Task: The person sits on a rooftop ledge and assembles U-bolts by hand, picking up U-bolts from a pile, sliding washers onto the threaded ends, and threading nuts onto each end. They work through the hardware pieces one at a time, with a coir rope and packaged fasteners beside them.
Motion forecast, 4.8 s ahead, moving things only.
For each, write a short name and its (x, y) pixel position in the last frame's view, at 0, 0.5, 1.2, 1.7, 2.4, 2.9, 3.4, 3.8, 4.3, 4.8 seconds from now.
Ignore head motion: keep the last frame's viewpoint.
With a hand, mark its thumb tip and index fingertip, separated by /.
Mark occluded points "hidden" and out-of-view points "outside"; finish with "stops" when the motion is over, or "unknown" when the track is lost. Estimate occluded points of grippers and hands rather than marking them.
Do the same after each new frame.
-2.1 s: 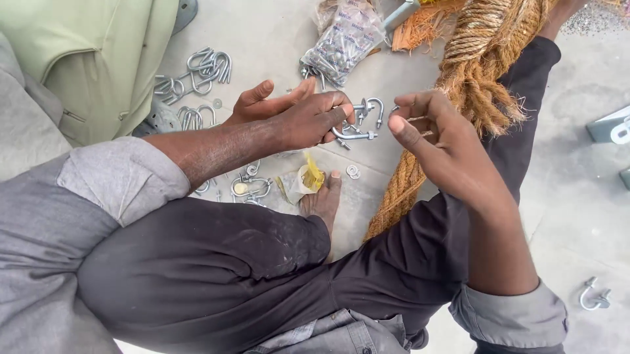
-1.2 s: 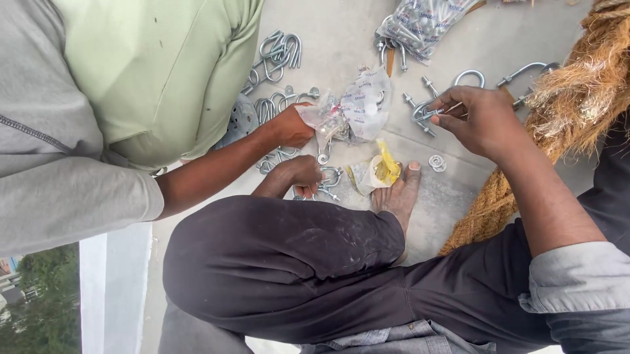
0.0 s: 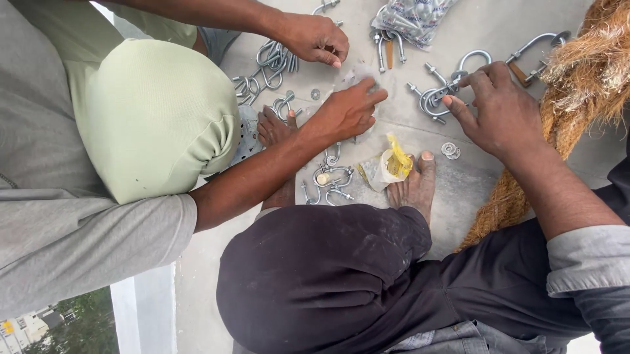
steel U-bolt: hidden hidden hidden hidden (409, 153) (417, 156) (415, 141) (406, 137) (410, 159) (402, 164)
bare steel U-bolt: hidden hidden hidden hidden hidden hidden (436, 144) (431, 146) (426, 147) (472, 127)
flat steel washer: (450, 150) (450, 150) (450, 150) (450, 150) hidden hidden hidden hidden (436, 157) (473, 133)
left hand: (373, 120)/(371, 108) (375, 103)/(372, 103) (375, 117)/(383, 97) (375, 107)/(375, 94) (400, 157)/(407, 147) (418, 165)/(421, 158) (410, 150)/(414, 144) (401, 140)/(416, 132) (403, 140)/(407, 126) (410, 148)/(419, 148)
right hand: (446, 106)/(466, 87) (446, 107)/(467, 87) (454, 106)/(475, 92) (462, 105)/(479, 89) (444, 150)/(451, 138) (452, 149)/(451, 138) (468, 151)/(468, 135) (455, 171)/(464, 149) (435, 171)/(440, 165) (476, 153)/(497, 125)

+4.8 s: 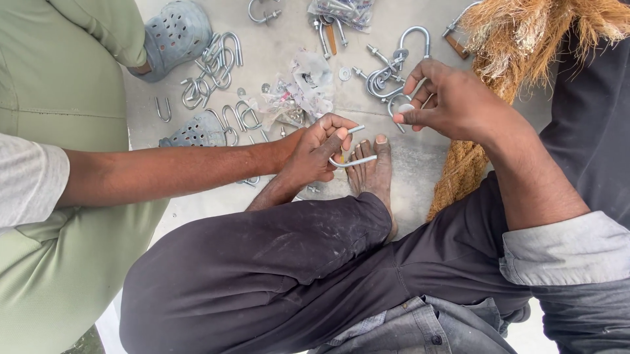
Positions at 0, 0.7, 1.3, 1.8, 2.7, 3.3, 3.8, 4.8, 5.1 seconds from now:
steel U-bolt: (343, 153) (341, 156) (336, 152) (333, 142) (304, 115) (308, 123) (307, 125) (321, 136) (324, 153)
bare steel U-bolt: (399, 103) (385, 112) (399, 107) (411, 103) stops
flat steel washer: (406, 109) (358, 128) (348, 126) (328, 112) (293, 88) (298, 97) (296, 98) (317, 106) (329, 124)
small clear and yellow plastic bag: (341, 159) (341, 159) (340, 154) (339, 150) (347, 134) (341, 158) (322, 151) (319, 159) (319, 159)
left hand: (345, 136)/(355, 134) (349, 132)/(352, 131) (341, 127)/(343, 123) (325, 113)/(333, 107) (285, 90)/(294, 87) (291, 98)/(296, 95) (290, 97)/(294, 97) (313, 105)/(311, 107) (331, 126)/(328, 127)
right hand: (404, 127)/(417, 96) (363, 130)/(357, 124) (359, 126)/(352, 121) (346, 166)/(342, 137) (339, 140)/(320, 134) (327, 157)/(325, 151) (315, 159)/(298, 173) (348, 121)/(338, 108) (346, 116)/(344, 107)

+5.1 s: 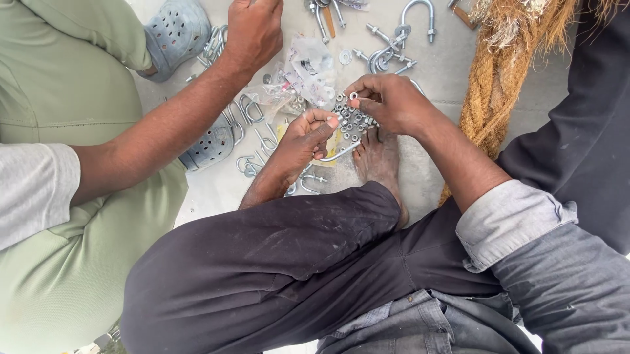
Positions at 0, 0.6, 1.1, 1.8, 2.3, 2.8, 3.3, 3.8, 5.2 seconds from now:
steel U-bolt: (331, 148) (326, 139) stops
steel hex nut: (353, 96) (341, 108) (337, 111) (339, 108) (336, 105) (341, 113) (340, 104) (336, 111) (336, 114)
left hand: (335, 119)/(335, 120) (317, 114)/(322, 115) (312, 117)/(307, 104) (317, 111)/(308, 103) (314, 107)/(307, 102) (323, 113)/(314, 106) (317, 108)/(308, 102) stops
right hand: (353, 107)/(352, 97) (344, 109)/(337, 104) (341, 114)/(335, 100) (347, 98)/(348, 112) (357, 80)/(347, 99) (354, 82)/(355, 83) (342, 97)/(346, 95) (337, 108)/(345, 110) (336, 111)/(347, 111)

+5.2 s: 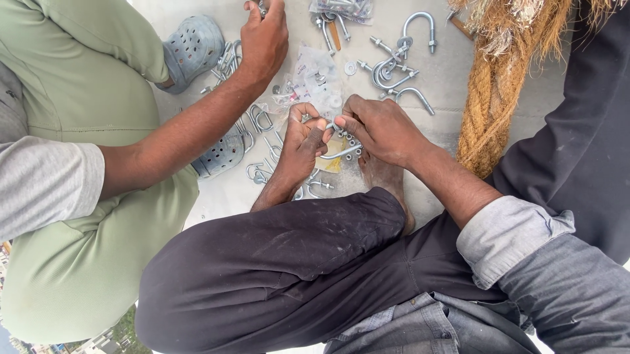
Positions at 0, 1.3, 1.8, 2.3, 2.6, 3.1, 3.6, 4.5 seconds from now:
steel U-bolt: (332, 145) (324, 140) (320, 128) stops
flat steel washer: (336, 125) (326, 115) (320, 102) (323, 104) (317, 107) (321, 109) (329, 108) (318, 103)
steel hex nut: (340, 122) (330, 113) (324, 99) (326, 101) (320, 104) (324, 106) (332, 105) (321, 101)
steel hex nut: hidden hidden (351, 117) (342, 121) (338, 126) (345, 127) (350, 104) (339, 127)
left hand: (321, 120)/(315, 113) (311, 112)/(308, 110) (304, 76)/(302, 77) (317, 105)/(303, 98) (305, 110)/(298, 106) (308, 109)/(301, 105) stops
right hand: (339, 120)/(351, 119) (369, 124)/(372, 117) (353, 119)/(354, 115) (344, 127)/(347, 119) (342, 129)/(346, 123) (341, 119)/(359, 126) (338, 112)/(357, 121) (344, 134)/(339, 120)

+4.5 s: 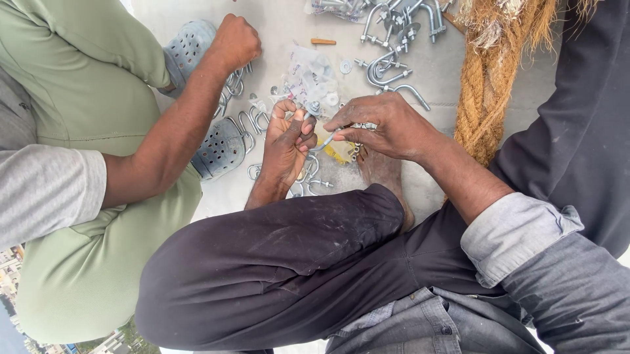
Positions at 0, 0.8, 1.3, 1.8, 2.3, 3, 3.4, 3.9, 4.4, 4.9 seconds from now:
steel hex nut: (332, 132) (337, 126) (336, 125) (343, 129) (338, 127) (342, 126) (338, 137) (344, 130) stops
right hand: (337, 138)/(332, 125) (340, 132)/(354, 136) (334, 137)/(353, 137) (341, 139)/(345, 126) (337, 143)/(347, 133) (340, 134)/(348, 129) (348, 145)/(341, 135) (342, 147)/(345, 128) (342, 138)/(343, 130) (346, 138)/(342, 127)

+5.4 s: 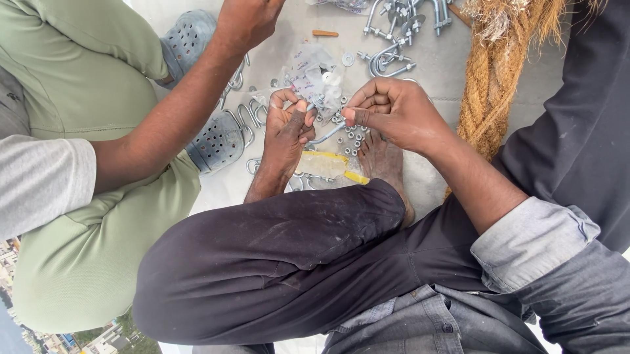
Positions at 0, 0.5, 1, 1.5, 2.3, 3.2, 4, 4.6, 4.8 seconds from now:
steel U-bolt: (317, 129) (318, 129) (316, 129) (315, 131) (318, 131) (318, 131) (318, 132) (317, 130) (305, 120)
flat steel washer: (317, 101) (318, 101) (317, 102) (319, 102) (325, 104) (322, 104) (327, 105) (323, 103) (301, 93)
steel hex nut: (320, 98) (321, 98) (320, 99) (322, 100) (328, 101) (325, 102) (330, 102) (326, 100) (304, 90)
steel hex nut: (345, 118) (344, 120) (338, 122) (340, 128) hidden (347, 126) (345, 127) (344, 129) (328, 114)
right hand: (350, 114)/(351, 107) (347, 124)/(346, 114) (337, 130)/(346, 118) (336, 127)/(355, 130) (337, 132)/(353, 127) (341, 119)/(362, 143) (335, 137)/(349, 126) (333, 132)/(350, 139) (345, 126)/(364, 149)

